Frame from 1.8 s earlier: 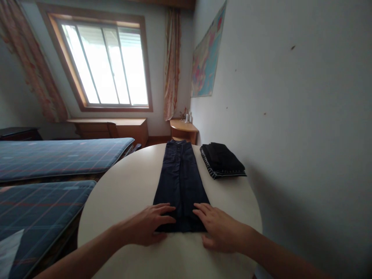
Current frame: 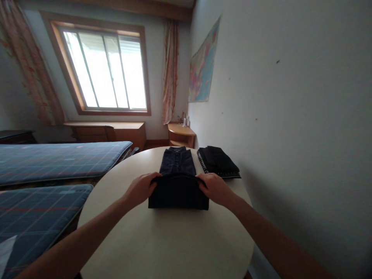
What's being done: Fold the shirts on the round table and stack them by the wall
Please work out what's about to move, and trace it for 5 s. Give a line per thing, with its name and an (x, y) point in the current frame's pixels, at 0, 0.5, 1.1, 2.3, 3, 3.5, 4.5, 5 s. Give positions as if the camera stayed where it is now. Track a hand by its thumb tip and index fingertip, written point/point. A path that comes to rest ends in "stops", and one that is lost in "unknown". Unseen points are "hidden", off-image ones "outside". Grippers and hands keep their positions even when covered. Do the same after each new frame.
navy polo shirt: (178, 181) (178, 178) (180, 199) (180, 196) (180, 218) (180, 209) (181, 220) (180, 214)
left hand: (154, 183)/(162, 176) (162, 184)/(167, 180) (160, 206)/(166, 202) (164, 185)/(167, 183) (164, 187)/(165, 185) (165, 181)/(167, 180) (162, 171)/(164, 169) (164, 170)/(165, 169)
right hand: (199, 182)/(195, 179) (192, 182)/(190, 181) (196, 207)/(195, 202) (192, 184)/(192, 181) (196, 192)/(196, 190) (191, 181)/(192, 180) (194, 170)/(192, 169) (192, 168)/(190, 169)

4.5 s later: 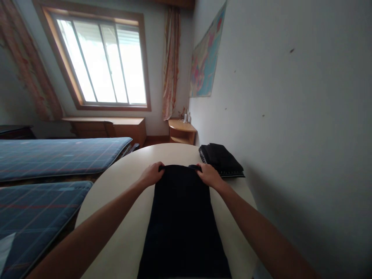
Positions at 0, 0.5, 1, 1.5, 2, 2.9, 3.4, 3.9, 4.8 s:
navy polo shirt: (182, 221) (182, 214) (181, 213) (185, 215) (174, 209) (172, 192) (175, 191) stops
left hand: (163, 170)/(165, 168) (164, 168)/(166, 167) (164, 168)/(164, 169) (184, 198)/(183, 180) (174, 216)/(185, 199) (172, 187)/(170, 176) (176, 182)/(170, 173) (178, 188)/(174, 176) (185, 202)/(182, 183)
right hand: (196, 169)/(194, 168) (194, 167)/(192, 168) (190, 166)/(190, 166) (180, 180)/(176, 174) (184, 175)/(186, 169) (174, 179)/(176, 172) (185, 178)/(189, 170) (189, 176)/(193, 169) (199, 181)/(197, 172)

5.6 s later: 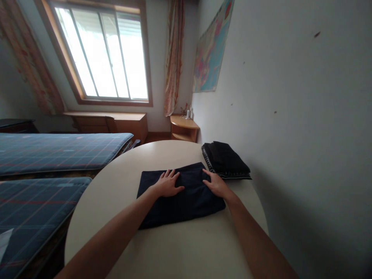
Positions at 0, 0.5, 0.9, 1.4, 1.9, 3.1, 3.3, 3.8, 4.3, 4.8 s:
navy polo shirt: (181, 197) (180, 196) (178, 196) (160, 198) (155, 198) (170, 200) (180, 202) (183, 201) (186, 203) (192, 200)
left hand: (185, 189)/(179, 173) (174, 214)/(178, 186) (165, 193)/(168, 181) (145, 166)/(148, 170) (143, 166)/(143, 174) (165, 178)/(166, 169) (175, 188)/(176, 177) (181, 199)/(181, 183) (184, 200)/(183, 183) (190, 206)/(188, 188)
right hand: (204, 180)/(203, 169) (205, 177)/(203, 166) (199, 169)/(196, 158) (164, 170)/(160, 167) (139, 189)/(137, 184) (163, 201)/(165, 183) (172, 202)/(173, 186) (192, 182)/(195, 184) (192, 185)/(197, 188) (196, 182)/(200, 173)

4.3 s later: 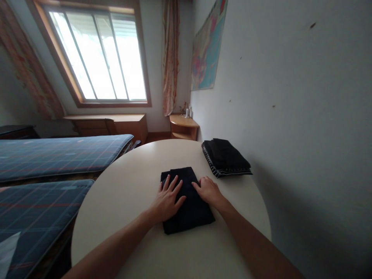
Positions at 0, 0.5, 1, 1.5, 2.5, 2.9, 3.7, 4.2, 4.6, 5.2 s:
navy polo shirt: (187, 200) (193, 197) (201, 181) (213, 147) (225, 150) (229, 151) (229, 151) (229, 151) (229, 151) (202, 149)
left hand: (185, 197)/(184, 181) (191, 203)/(189, 185) (175, 184)/(172, 174) (172, 187)/(168, 176) (172, 187)/(168, 176) (172, 187)/(173, 175) unknown
right hand: (193, 182)/(199, 185) (196, 179)/(200, 170) (202, 168)/(199, 160) (211, 134)/(210, 126) (217, 145)/(221, 143) (207, 150)/(206, 146) unknown

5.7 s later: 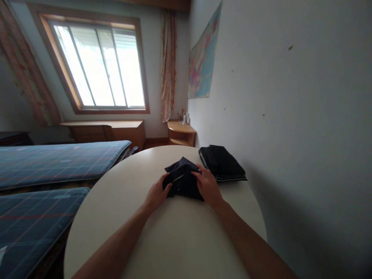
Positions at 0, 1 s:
left hand: (170, 183)/(169, 173) (165, 180)/(167, 161)
right hand: (199, 179)/(191, 173) (203, 173)/(201, 173)

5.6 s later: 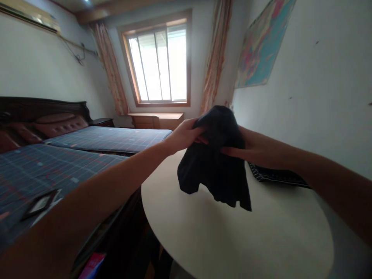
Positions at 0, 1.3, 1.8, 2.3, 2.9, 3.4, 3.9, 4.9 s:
navy polo shirt: (216, 160) (216, 180) (211, 163) (215, 172) stops
black shirt: (282, 174) (271, 157) (274, 159) (258, 151) (227, 146) (230, 122) (262, 163) (221, 116)
left hand: (209, 127)/(212, 128) (199, 170)/(195, 167) (189, 139)/(190, 135) unknown
right hand: (220, 149)/(216, 136) (266, 169)/(274, 164) (292, 156)/(290, 157) (309, 108)/(301, 113) (229, 164)/(235, 154) (308, 108)/(304, 103) (277, 80)/(271, 81) (273, 63)/(274, 55)

